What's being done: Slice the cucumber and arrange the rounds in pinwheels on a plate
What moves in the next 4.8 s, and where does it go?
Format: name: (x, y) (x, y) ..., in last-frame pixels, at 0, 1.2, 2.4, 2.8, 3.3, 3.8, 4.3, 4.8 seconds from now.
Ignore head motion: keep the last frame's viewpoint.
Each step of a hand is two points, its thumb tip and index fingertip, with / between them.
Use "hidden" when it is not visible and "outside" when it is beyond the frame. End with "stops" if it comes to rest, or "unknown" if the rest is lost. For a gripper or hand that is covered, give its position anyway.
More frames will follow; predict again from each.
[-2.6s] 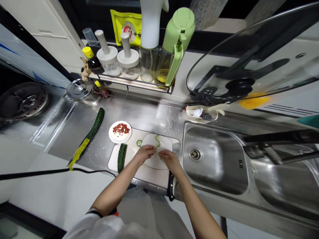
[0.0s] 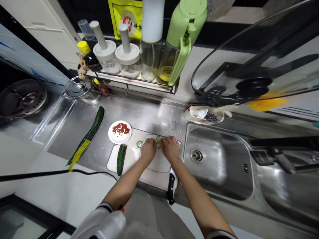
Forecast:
thin slit cucumber slice: hidden (139, 142) (139, 143) (149, 150) (157, 156) (163, 159) (165, 155) (165, 154)
left hand: (155, 143)/(156, 141) (136, 143)/(137, 140) (136, 143)/(138, 142) (146, 150)/(147, 149) (155, 151)/(155, 156) (162, 156)/(161, 154) stops
right hand: (162, 142)/(161, 141) (162, 160)/(160, 159) (162, 161)/(160, 160) (158, 156)/(156, 151) (161, 156)/(159, 156) (166, 160)/(164, 160) (171, 156)/(169, 156) (170, 153)/(170, 155)

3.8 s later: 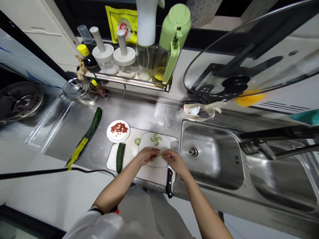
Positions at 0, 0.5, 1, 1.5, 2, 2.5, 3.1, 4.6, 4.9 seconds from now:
thin slit cucumber slice: hidden hidden hidden hidden hidden hidden (137, 141) (160, 160) (160, 161)
left hand: (160, 152)/(159, 151) (159, 151)/(160, 151) (159, 151)/(160, 149) (160, 151)/(161, 152) (161, 152)/(162, 152) (161, 153)/(162, 153) (134, 143)/(135, 139) (159, 160)/(159, 160) (160, 155)/(159, 161)
right hand: (163, 155)/(162, 156) (169, 151)/(167, 152) (167, 149)/(168, 151) (174, 153)/(172, 150) (167, 160)/(165, 152) (167, 160)/(165, 153) (164, 161)/(162, 155) (163, 162)/(161, 162) (163, 162)/(162, 162)

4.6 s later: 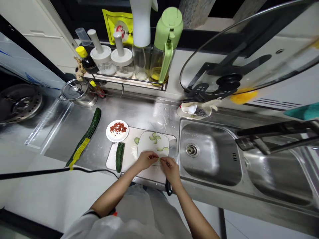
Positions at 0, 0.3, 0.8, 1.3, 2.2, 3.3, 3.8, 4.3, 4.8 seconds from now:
thin slit cucumber slice: (159, 158) (159, 159) (161, 157) (163, 153) (164, 149) stops
left hand: (158, 158)/(158, 158) (159, 154)/(158, 160) (162, 156)/(160, 154) (162, 152)/(162, 148) (162, 147)/(164, 147) (160, 145)/(161, 145) (133, 143)/(134, 138) (134, 142)/(136, 139) (137, 143)/(139, 142)
right hand: (162, 160)/(160, 160) (162, 160)/(161, 160) (163, 160)/(162, 160) (165, 157)/(165, 156) (165, 153)/(164, 152) (166, 154)/(165, 152) (164, 160)/(162, 158) (162, 163)/(159, 160) (156, 160)/(154, 157)

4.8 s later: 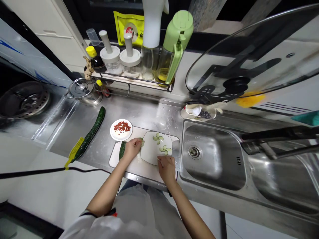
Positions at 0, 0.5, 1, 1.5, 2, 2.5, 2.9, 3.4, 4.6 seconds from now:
thin slit cucumber slice: (143, 142) (154, 153) (156, 155) (156, 155) (155, 156) (154, 156) (153, 156) (153, 156) (154, 159)
left hand: (141, 143)/(142, 142) (153, 151)/(153, 152) (156, 151)/(154, 153) (155, 152)/(156, 152) (153, 154)/(153, 154) (152, 155)/(152, 150) (153, 154)/(153, 151) (152, 154)/(152, 151) (137, 141)/(139, 140)
right hand: (159, 160)/(157, 157) (157, 154)/(155, 155) (159, 156)/(157, 157) (159, 158)/(158, 157) (157, 159)/(157, 160) (157, 160)/(154, 158) (156, 160)/(155, 159) (156, 161)/(155, 159) (159, 161)/(157, 159)

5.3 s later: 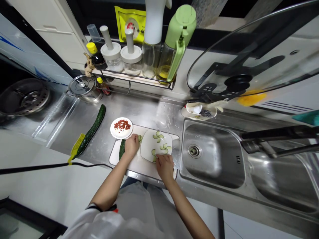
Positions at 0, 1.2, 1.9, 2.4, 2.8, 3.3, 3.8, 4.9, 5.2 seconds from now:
thin slit cucumber slice: (140, 138) (139, 138) (154, 153) stops
left hand: (137, 138)/(138, 137) (136, 138)/(136, 138) (153, 152)/(153, 152) (155, 152)/(156, 156) (154, 154)/(153, 152) (151, 155)/(152, 153) (151, 155)/(152, 152) (152, 156)/(152, 156) (151, 155)/(152, 153)

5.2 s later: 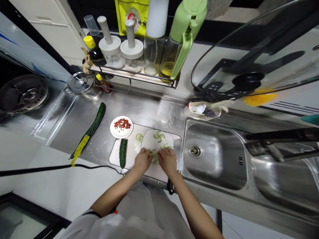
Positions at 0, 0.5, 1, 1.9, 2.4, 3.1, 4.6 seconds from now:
thin slit cucumber slice: hidden (139, 138) (140, 138) (150, 149) (152, 151) (150, 146) (147, 142)
left hand: (151, 155)/(152, 153) (136, 138)/(136, 136) (137, 138)/(138, 137) (150, 147)/(150, 149) (152, 149)/(153, 150) (147, 145)/(146, 144) (142, 141)/(144, 140)
right hand: (159, 154)/(158, 154) (159, 157)/(158, 158) (159, 159)/(157, 159) (153, 150)/(152, 151) (154, 152)/(153, 152) (155, 147)/(153, 148) (152, 148)/(149, 142)

